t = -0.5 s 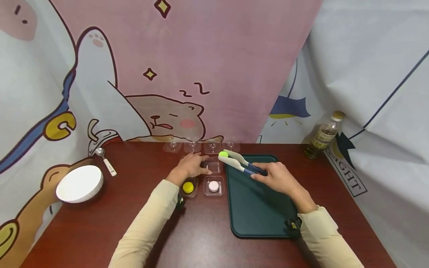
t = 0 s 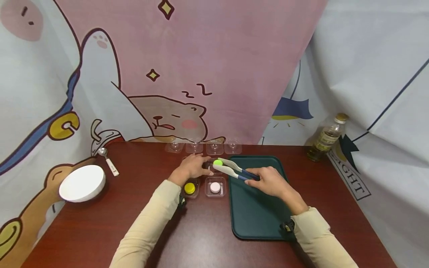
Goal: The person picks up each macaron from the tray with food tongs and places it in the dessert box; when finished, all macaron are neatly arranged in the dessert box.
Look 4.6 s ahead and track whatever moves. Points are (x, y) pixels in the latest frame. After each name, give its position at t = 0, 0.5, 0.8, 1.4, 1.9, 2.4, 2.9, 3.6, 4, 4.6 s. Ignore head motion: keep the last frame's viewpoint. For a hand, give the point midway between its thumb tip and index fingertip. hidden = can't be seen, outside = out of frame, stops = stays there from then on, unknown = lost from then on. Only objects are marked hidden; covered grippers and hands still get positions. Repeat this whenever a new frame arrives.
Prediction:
blue and white food tongs: (249, 176) (246, 177) (245, 177) (245, 177) (246, 178) (260, 173) (289, 170) (304, 174) (302, 179) (301, 181)
right hand: (249, 177) (245, 177) (245, 177) (246, 177) (246, 178) (261, 173) (290, 169) (306, 170) (307, 176) (305, 178)

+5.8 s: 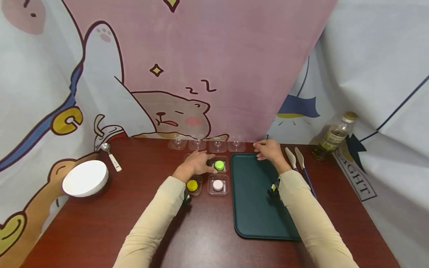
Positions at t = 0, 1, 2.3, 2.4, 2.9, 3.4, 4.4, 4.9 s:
clear plastic dome lid: (237, 144) (237, 144) (242, 146) (241, 145) (236, 147) (230, 145) (223, 142) (222, 142)
left hand: (220, 164) (221, 164) (221, 164) (221, 164) (221, 164) (221, 163) (221, 143) (221, 145)
right hand: (260, 144) (248, 147) (255, 145) (254, 145) (249, 146) (243, 144) (238, 144) (235, 142)

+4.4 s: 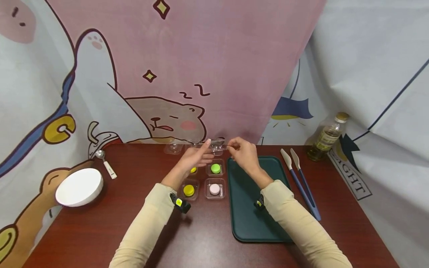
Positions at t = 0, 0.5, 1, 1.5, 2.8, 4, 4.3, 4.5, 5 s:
clear plastic dome lid: (218, 145) (217, 145) (218, 146) (218, 147) (217, 155) (216, 166) stops
left hand: (216, 146) (216, 148) (216, 147) (217, 147) (216, 155) (215, 165) stops
right hand: (233, 146) (230, 145) (231, 144) (232, 144) (230, 155) (226, 164) stops

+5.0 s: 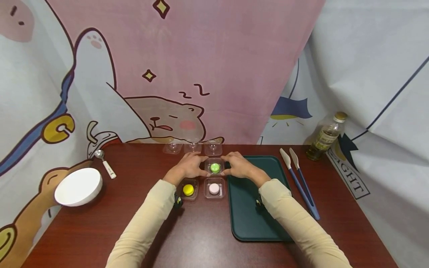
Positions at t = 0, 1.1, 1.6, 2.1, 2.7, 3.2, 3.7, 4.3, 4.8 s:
left hand: (214, 166) (214, 166) (197, 157) (180, 165) (186, 165) (186, 165) (188, 164) stops
right hand: (225, 165) (226, 167) (228, 162) (230, 149) (229, 149) (225, 151) (223, 152) (227, 148) (231, 146)

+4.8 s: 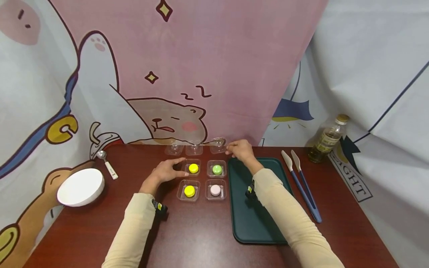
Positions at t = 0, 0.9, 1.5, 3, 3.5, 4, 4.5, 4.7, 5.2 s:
clear plastic dome lid: (219, 145) (207, 148) (201, 150) (195, 154) (194, 156) (193, 162) stops
left hand: (191, 165) (190, 164) (189, 150) (194, 153) (194, 155) (192, 160) stops
right hand: (232, 147) (221, 152) (216, 153) (208, 156) (207, 158) (205, 161) (202, 161) stops

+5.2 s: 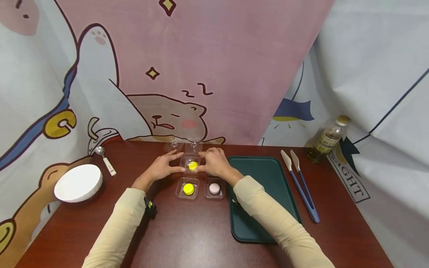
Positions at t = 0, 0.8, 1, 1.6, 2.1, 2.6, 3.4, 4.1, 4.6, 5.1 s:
right hand: (200, 162) (201, 164) (200, 164) (200, 165) (200, 166) (201, 167) (202, 161) (226, 171) (226, 186) (226, 188)

